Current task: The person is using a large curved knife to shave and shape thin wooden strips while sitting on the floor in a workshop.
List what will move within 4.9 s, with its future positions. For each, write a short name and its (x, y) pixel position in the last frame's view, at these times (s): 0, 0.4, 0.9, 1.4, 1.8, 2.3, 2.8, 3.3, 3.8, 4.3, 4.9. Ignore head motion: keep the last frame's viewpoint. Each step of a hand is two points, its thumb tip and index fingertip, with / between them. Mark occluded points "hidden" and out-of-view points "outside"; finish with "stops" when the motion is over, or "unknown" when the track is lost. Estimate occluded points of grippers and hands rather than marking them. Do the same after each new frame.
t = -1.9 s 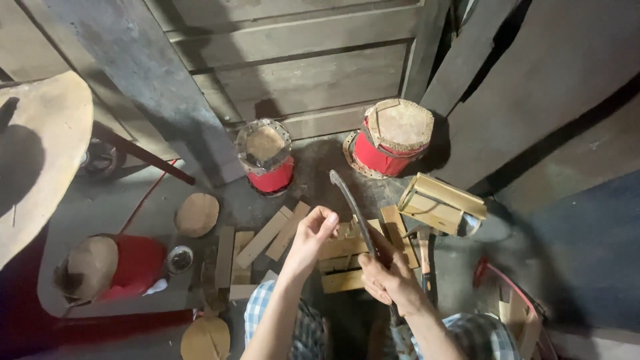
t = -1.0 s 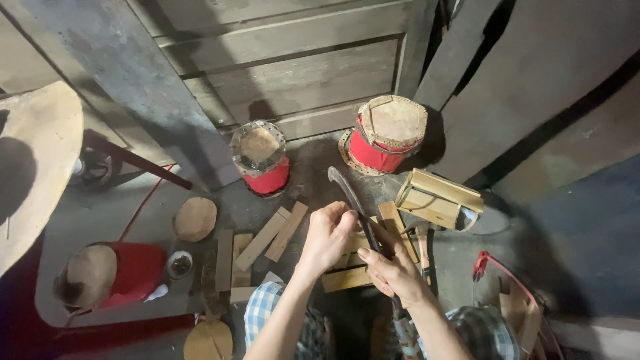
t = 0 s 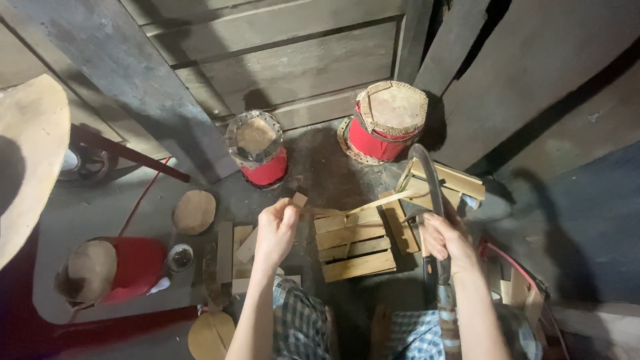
large curved knife: (442, 250) (448, 255) (381, 253) (367, 265) (366, 269) (362, 267) (366, 259) (356, 264) (354, 263) (368, 248) (372, 254)
thin bamboo strip: (358, 209) (354, 211) (350, 206) (344, 207) (340, 211) (339, 216) (349, 208) (331, 209) (332, 212) (319, 210) (314, 215)
left hand: (292, 210)/(305, 217) (279, 206)/(292, 215) (325, 204)/(321, 214) (323, 196)/(319, 211) (317, 191)/(310, 183) (323, 195)/(326, 192) (321, 193)/(326, 195) (312, 198)/(315, 199) (298, 186)/(317, 200) (228, 210)/(273, 224) (223, 220)/(265, 235)
right hand: (427, 218)/(428, 223) (432, 215)/(449, 238) (359, 235)/(355, 211) (344, 247)/(361, 231) (353, 257)/(341, 267) (347, 249)/(343, 263) (357, 250)/(344, 257) (348, 255)/(340, 260) (349, 258)/(345, 262) (365, 258)/(370, 245) (363, 249)/(367, 248)

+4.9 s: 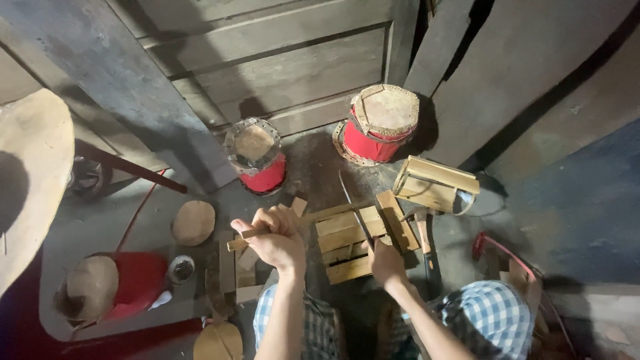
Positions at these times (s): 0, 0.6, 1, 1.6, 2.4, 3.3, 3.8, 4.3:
large curved knife: (375, 252) (398, 239) (360, 267) (360, 276) stops
thin bamboo strip: (320, 215) (281, 207) (319, 206) (325, 215) (361, 162) (329, 157) (332, 153) (343, 153)
thin bamboo strip: hidden hidden (319, 210) (325, 218) (374, 162) (529, 253) hidden hidden
left hand: (231, 224)/(274, 237) (158, 269)/(214, 258) (192, 219)/(223, 234) (211, 203)/(240, 221) (372, 209)/(372, 202) (335, 189)/(340, 179) (332, 187)/(336, 180) (347, 192)/(350, 187)
right hand: (365, 248)/(369, 247) (399, 236)/(392, 251) (360, 270)/(365, 251) (414, 230)/(430, 205) (379, 230)/(369, 230) (602, 284)/(596, 279) unknown

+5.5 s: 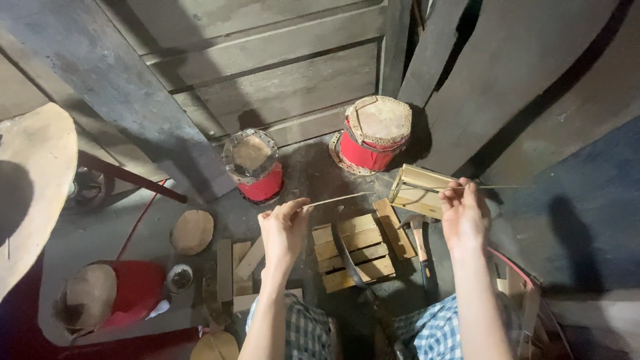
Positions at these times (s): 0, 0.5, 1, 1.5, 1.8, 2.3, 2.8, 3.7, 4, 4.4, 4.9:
large curved knife: (360, 283) (360, 283) (360, 283) (360, 283) (360, 283) (360, 283) (360, 283) (360, 283) (360, 283) (353, 279) (409, 251)
thin bamboo strip: (385, 192) (362, 197) (336, 214) (326, 212) (328, 216) (321, 196) (346, 190) (325, 205) (302, 198) (268, 210) (310, 215)
left hand: (310, 210)/(310, 204) (310, 201)/(292, 175) (305, 200)/(307, 195) (316, 205)/(317, 208) (319, 206)/(319, 208) (250, 202)/(260, 198) (249, 209)/(253, 206) (230, 211)/(238, 208) (219, 214)/(231, 208) (218, 219)/(235, 214) (276, 195)/(297, 199)
right hand: (471, 184)/(462, 179) (432, 194)/(429, 193) (377, 225)/(375, 221) (338, 224)/(332, 214) (335, 223)/(336, 222) (361, 267)/(360, 249) (408, 216)/(407, 197) (448, 188)/(434, 187) (374, 239)/(381, 226) (355, 285)/(355, 257) (397, 222)/(378, 231)

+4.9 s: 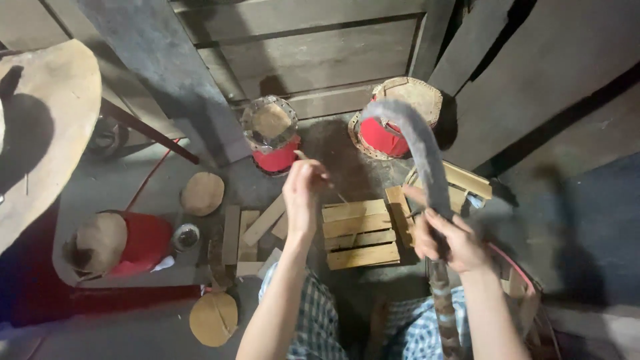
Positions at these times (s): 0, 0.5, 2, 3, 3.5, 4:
large curved knife: (438, 238) (412, 234) (397, 239) stops
thin bamboo strip: (335, 190) (345, 189) (360, 194) (363, 197) stops
left hand: (303, 164)/(324, 172) (341, 164)/(349, 186) (357, 176)/(364, 193) (356, 179)/(366, 197) (352, 183)/(360, 198) (355, 185)/(362, 203)
right hand: (423, 208)/(401, 215) (407, 194)/(373, 182) (386, 201)/(359, 191) (386, 213)/(365, 195) (388, 212)/(365, 194) (390, 215)/(368, 199)

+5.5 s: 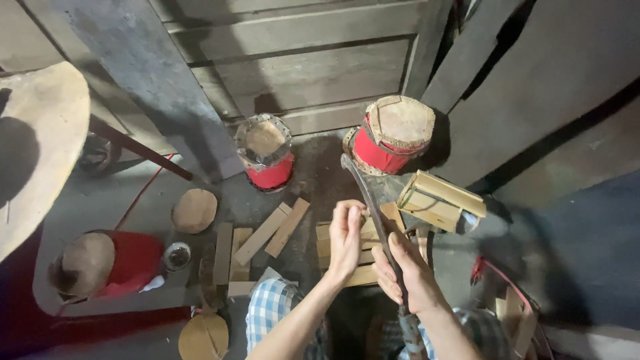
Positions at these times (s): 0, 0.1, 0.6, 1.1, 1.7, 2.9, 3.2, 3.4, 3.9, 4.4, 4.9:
large curved knife: (394, 266) (395, 267) (401, 269) (403, 268) (401, 268) (411, 267) (410, 264) (405, 263) (404, 268) (380, 273) (383, 266)
thin bamboo strip: (364, 213) (355, 223) (365, 228) (368, 227) (375, 229) (372, 221) (371, 221) (364, 216) (371, 216) (365, 214) (370, 212)
left hand: (354, 209)/(363, 212) (347, 208)/(351, 215) (365, 213)/(353, 233) (362, 206)/(365, 232) (363, 215)/(353, 233) (363, 213)/(349, 231) (362, 214)/(353, 227) (349, 214)/(345, 223) (359, 214)/(355, 229) (358, 208)/(343, 226) (366, 203)/(362, 228)
right hand: (389, 239)/(371, 227) (391, 241)/(378, 251) (390, 235)/(382, 257) (396, 227)/(368, 235) (386, 242)/(374, 228) (401, 235)/(407, 264) (401, 216)/(411, 262) (395, 221)/(387, 240) (393, 236)/(373, 220) (366, 242)/(357, 219) (373, 238)/(364, 217)

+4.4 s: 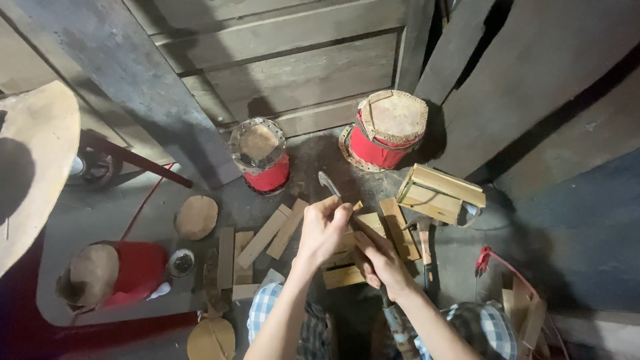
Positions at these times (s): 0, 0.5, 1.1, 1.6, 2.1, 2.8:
large curved knife: (374, 268) (378, 260) (377, 262) (383, 256) (387, 256) (386, 261)
thin bamboo strip: (354, 209) (360, 207) (360, 210) (350, 223) (341, 218) (333, 193)
left hand: (347, 204)/(333, 223) (355, 199)/(353, 224) (349, 206)/(344, 232) (330, 215)/(325, 235) (315, 217)/(315, 236) (267, 206)/(278, 227)
right hand: (359, 237)/(350, 215) (365, 233)/(356, 212) (365, 234)/(355, 218) (368, 230)/(359, 216) (371, 220)/(374, 232) (370, 216)/(377, 228)

